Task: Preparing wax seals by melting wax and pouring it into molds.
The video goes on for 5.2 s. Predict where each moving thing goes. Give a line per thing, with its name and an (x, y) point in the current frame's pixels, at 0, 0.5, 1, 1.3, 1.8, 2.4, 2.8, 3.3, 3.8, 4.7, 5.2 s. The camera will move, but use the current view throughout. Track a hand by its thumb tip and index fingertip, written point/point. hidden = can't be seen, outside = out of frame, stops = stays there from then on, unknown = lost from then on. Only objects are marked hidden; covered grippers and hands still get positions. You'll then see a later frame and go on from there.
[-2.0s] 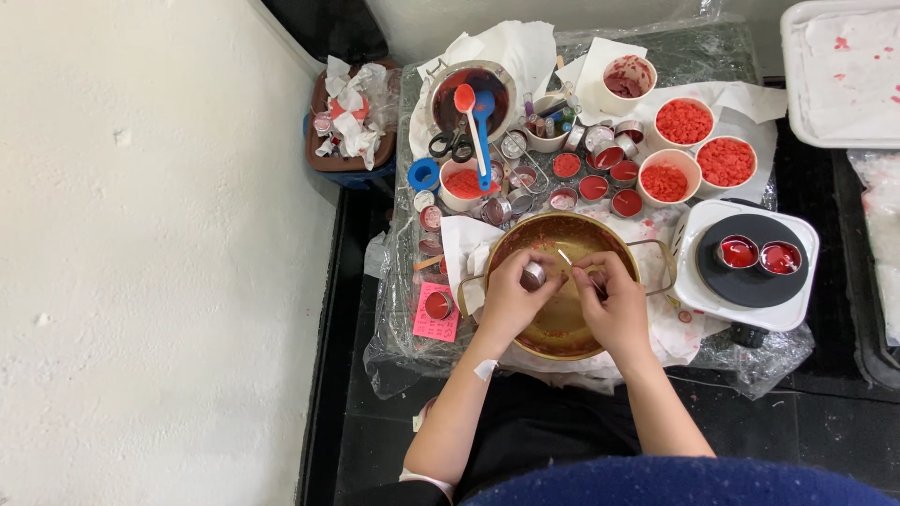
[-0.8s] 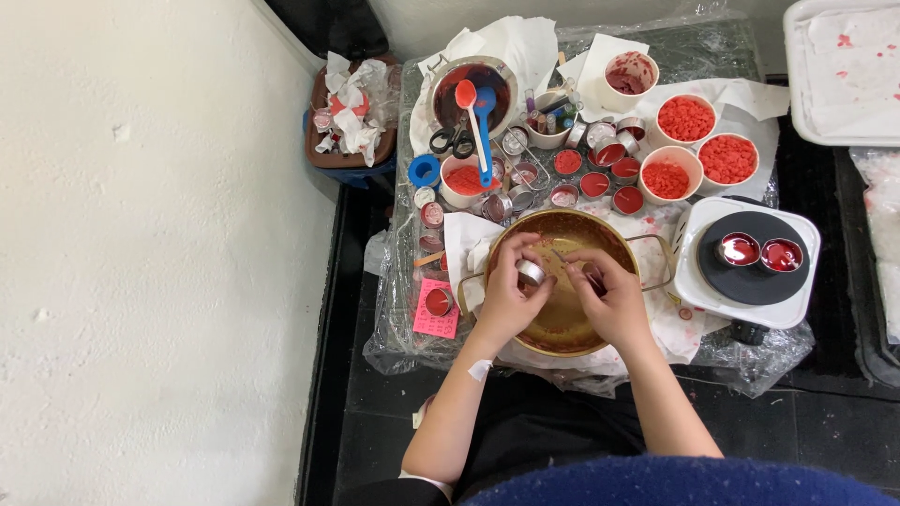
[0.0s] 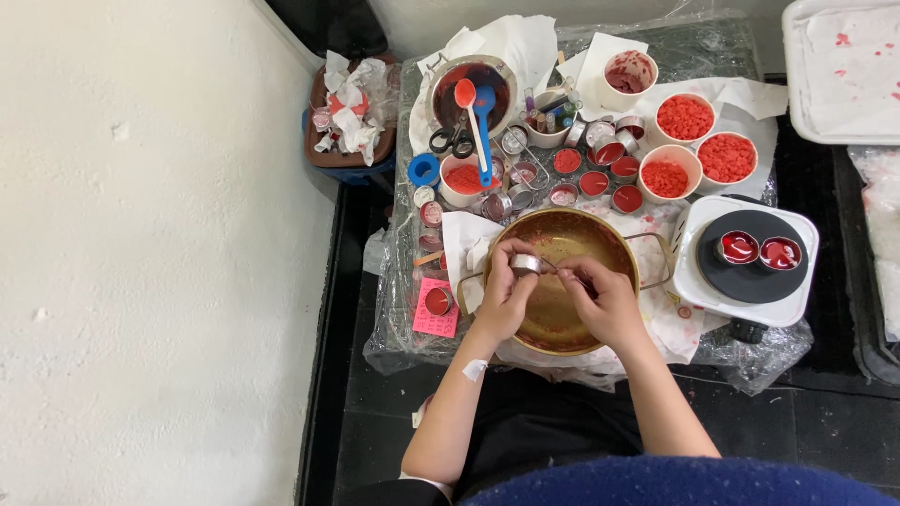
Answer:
left hand: (533, 276)/(528, 248) (534, 275)/(533, 259) (533, 274)/(532, 256) (537, 271)/(514, 264) (528, 278)/(530, 258) (543, 281)/(544, 261) (541, 279)/(543, 261) (542, 279)/(543, 263) (528, 274)/(529, 255) (543, 284)/(547, 266) (541, 286)/(542, 260)
right hand: (563, 275)/(562, 268) (561, 284)/(555, 276) (569, 278)/(565, 273) (564, 283)/(560, 276) (565, 279)/(561, 274) (566, 279)/(561, 272) (570, 281)/(564, 277) (568, 287)/(562, 287) (570, 280)/(562, 284) (576, 281)/(568, 287) (571, 288)/(564, 293)

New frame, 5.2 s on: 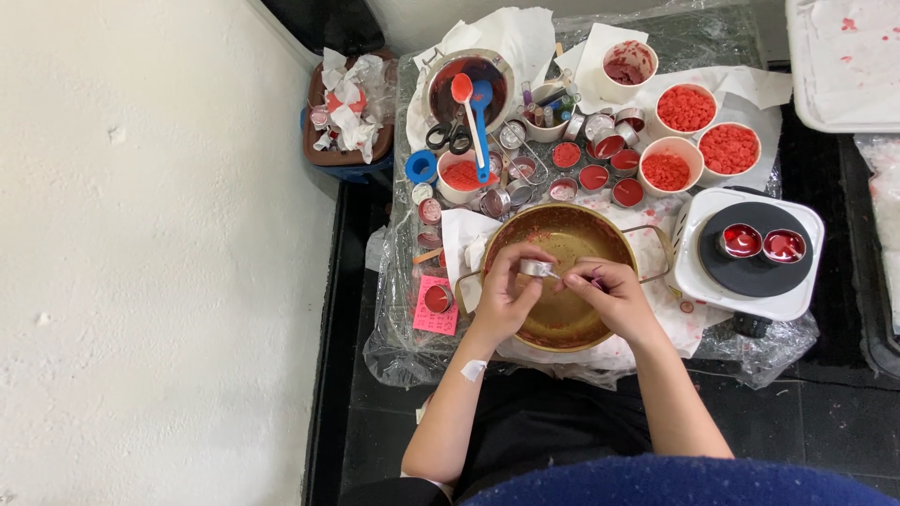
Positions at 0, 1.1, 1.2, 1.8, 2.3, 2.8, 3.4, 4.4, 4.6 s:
silver tealight tin with red wax residue: (534, 267) (529, 265) (529, 263) (511, 260) (519, 276) (534, 275) (463, 256) (496, 230) (491, 237)
thin purple-handled craft tool: (585, 281) (575, 281) (575, 285) (574, 280) (595, 261) (579, 256) (503, 214) (533, 244) (539, 247)
white tissue: (472, 254) (472, 254) (472, 254) (472, 254) (472, 254) (472, 254) (473, 229) (502, 277) (513, 275)
left hand: (539, 281)/(539, 254) (523, 269)/(540, 241) (523, 268)/(538, 239) (536, 266)/(524, 238) (548, 269)/(549, 257) (541, 288)/(539, 253) (489, 266)/(466, 235) (502, 243)/(491, 223) (508, 241)/(504, 221)
right hand: (570, 282)/(563, 287) (557, 279)/(555, 274) (554, 286)/(554, 282) (560, 282)/(561, 279) (572, 262)/(591, 273) (550, 267)/(578, 276) (486, 224)/(481, 193) (506, 256)/(494, 218) (513, 258)/(500, 213)

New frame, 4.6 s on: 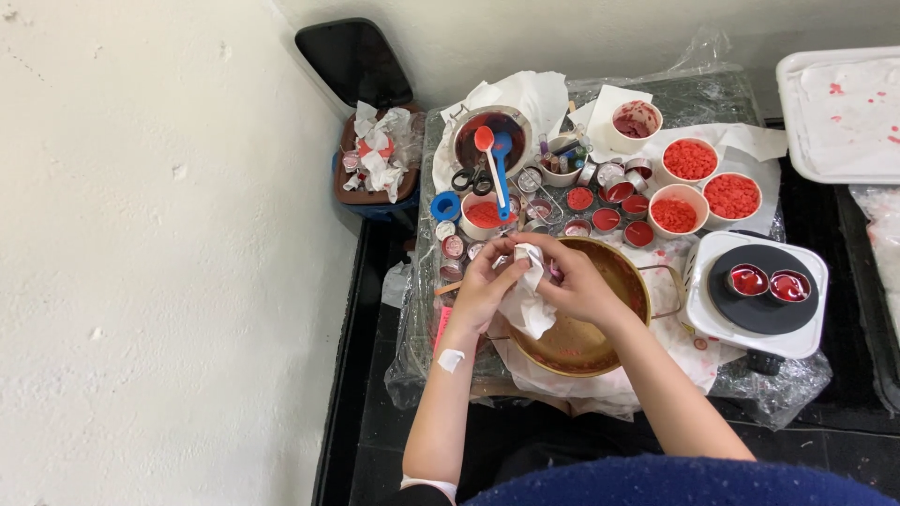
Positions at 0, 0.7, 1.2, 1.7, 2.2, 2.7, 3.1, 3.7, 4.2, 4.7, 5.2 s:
silver tealight tin with red wax residue: (506, 260) (530, 249) (523, 266) (451, 279) (452, 304) (452, 297) stops
thin purple-handled craft tool: (553, 268) (580, 247) (576, 248) hidden hidden hidden (600, 267) (575, 268) (479, 275) hidden hidden
white tissue: (527, 295) (548, 291) (550, 289) (568, 280) (587, 284) (586, 290) (551, 293) (423, 277) (455, 293) (447, 293) (449, 281)
left hand: (522, 264)/(519, 246) (533, 268)/(531, 258) (539, 279)/(519, 254) (463, 283)/(444, 260) (464, 305)/(449, 277) (480, 283)/(460, 261) (535, 293)/(533, 272) (410, 281)/(412, 272) (465, 294)/(460, 279) (460, 299)/(455, 277) (464, 278)/(456, 277)
right hand: (528, 278)/(516, 237) (549, 249)/(543, 242) (547, 252)/(538, 243) (597, 257)/(591, 246) (624, 258)/(615, 253) (612, 261)/(603, 253) (582, 271)/(574, 266) (571, 277)/(559, 274) (484, 272)/(487, 269) (515, 264)/(512, 266) (515, 260)/(513, 263)

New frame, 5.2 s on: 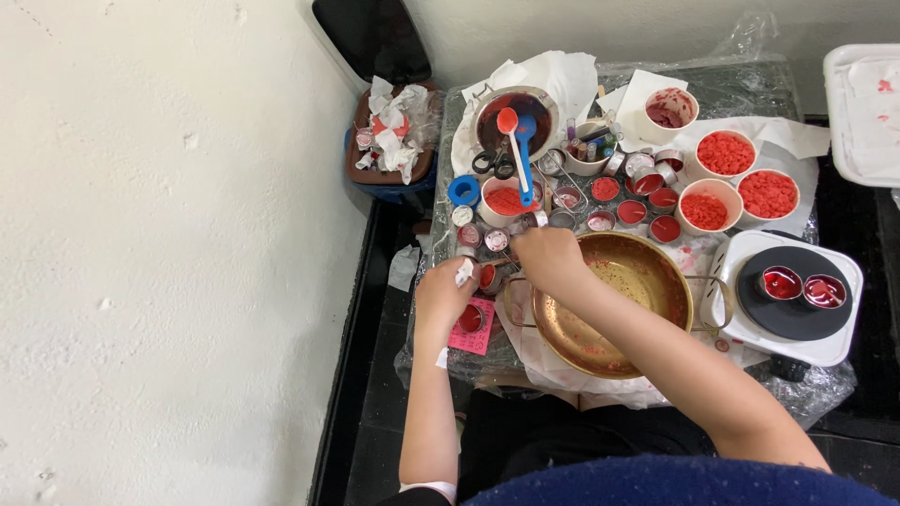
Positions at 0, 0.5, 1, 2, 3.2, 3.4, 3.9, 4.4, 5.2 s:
white tissue: (464, 273) (459, 283) (461, 285) (452, 276) (446, 268) (463, 264) (479, 254) (514, 307) (550, 320)
metal tweezers: hidden hidden hidden hidden (478, 245) (478, 244) (542, 254) (659, 296) (813, 311)
wooden craft stick: (492, 263) hidden hidden hidden hidden hidden (503, 225) (518, 241) (518, 241)
left hand: (480, 270)/(470, 269) (476, 293)/(469, 269) (476, 293)/(469, 273) (466, 279)/(456, 266) (469, 259)/(457, 246) (484, 257)/(478, 248) (502, 250)/(496, 228) (541, 293)/(537, 283) (575, 305)/(573, 297)
right hand: (531, 254)/(529, 257) (507, 253)/(499, 246) (505, 255)/(497, 258) (508, 250)/(500, 252) (494, 251)/(496, 246) (491, 251)/(494, 245) (551, 269)/(548, 263) (636, 304)/(635, 291) (790, 309)/(811, 300)

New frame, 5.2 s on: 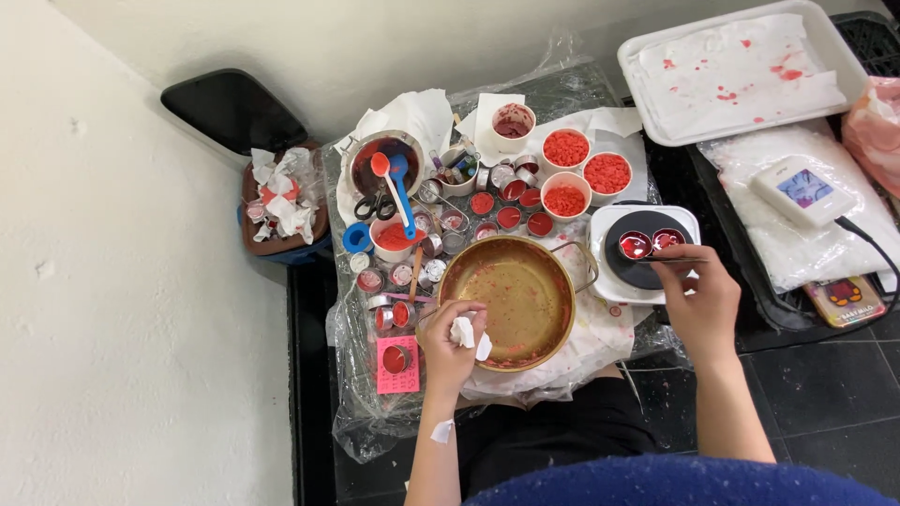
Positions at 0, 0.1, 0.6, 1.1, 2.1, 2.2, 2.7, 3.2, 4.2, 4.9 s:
white tissue: (465, 335) (466, 334) (467, 334) (468, 332) (442, 336) stops
metal tweezers: (672, 260) (670, 259) (662, 258) (657, 257) (538, 274) (537, 274) (534, 276) (536, 274) (538, 280) (526, 307)
silver tealight tin for melted red wax: (636, 246) (636, 246) (636, 246) (634, 248) (496, 282) (497, 280) (493, 281) (494, 276) (492, 281) (487, 289)
left hand: (484, 314)/(480, 308) (483, 314)/(479, 308) (486, 312)/(482, 306) (487, 313)/(482, 307) (460, 313)/(453, 306) stops
right hand: (656, 263)/(668, 251) (652, 264)/(662, 253) (648, 264)/(658, 254) (645, 262)/(654, 254) (528, 279)/(535, 275) (530, 278)/(537, 272) (526, 280)/(534, 274) (533, 272)/(539, 274) (533, 283)/(539, 280) (520, 314)/(522, 309)

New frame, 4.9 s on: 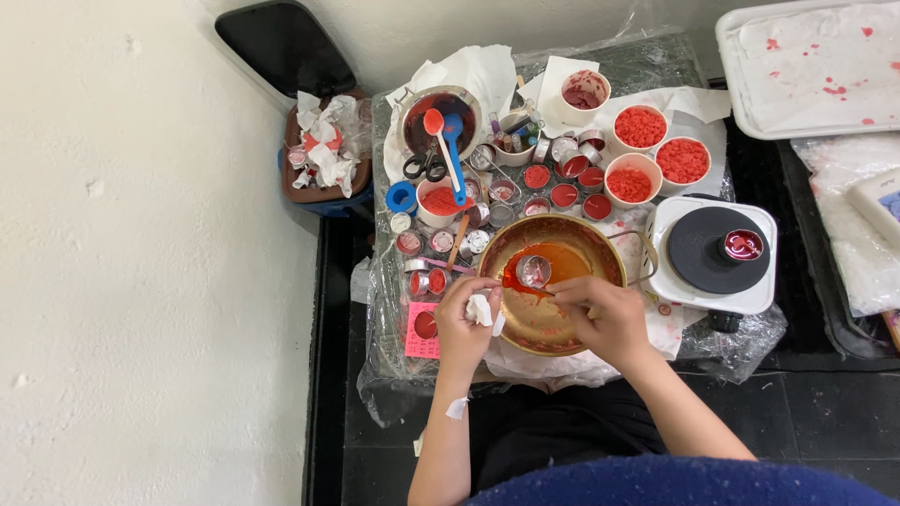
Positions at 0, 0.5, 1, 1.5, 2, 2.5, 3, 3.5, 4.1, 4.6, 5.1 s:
white tissue: (481, 311) (479, 310) (478, 317) (384, 305) (419, 297) (460, 309) (467, 311) (475, 311) (477, 310) (446, 307) (381, 319)
metal tweezers: (570, 295) (586, 285) (579, 286) (574, 297) (566, 297) (554, 312) (546, 322) (560, 311) (559, 301) (565, 293) (531, 261)
silver tealight tin for melted red wax: (533, 271) (563, 259) (534, 276) (534, 276) (528, 274) (528, 303) (526, 320) (529, 322) (536, 322) stops
left hand: (501, 290)/(495, 284) (499, 291)/(492, 283) (490, 301)/(492, 294) (402, 288)/(392, 279) (440, 283)/(436, 280) (486, 299)/(480, 290) (491, 301)/(485, 294) (499, 302)/(492, 293) (499, 302)/(493, 295) (469, 293)/(464, 288) (386, 293)/(389, 289)
right hand: (562, 301)/(566, 297) (598, 267)/(591, 268) (573, 292)/(583, 287) (560, 299)/(563, 293) (553, 298)/(556, 293) (549, 321)/(547, 311) (546, 334)/(542, 321) (553, 324)/(560, 310) (547, 315)/(553, 304) (559, 304)/(564, 296) (523, 267)/(530, 258)

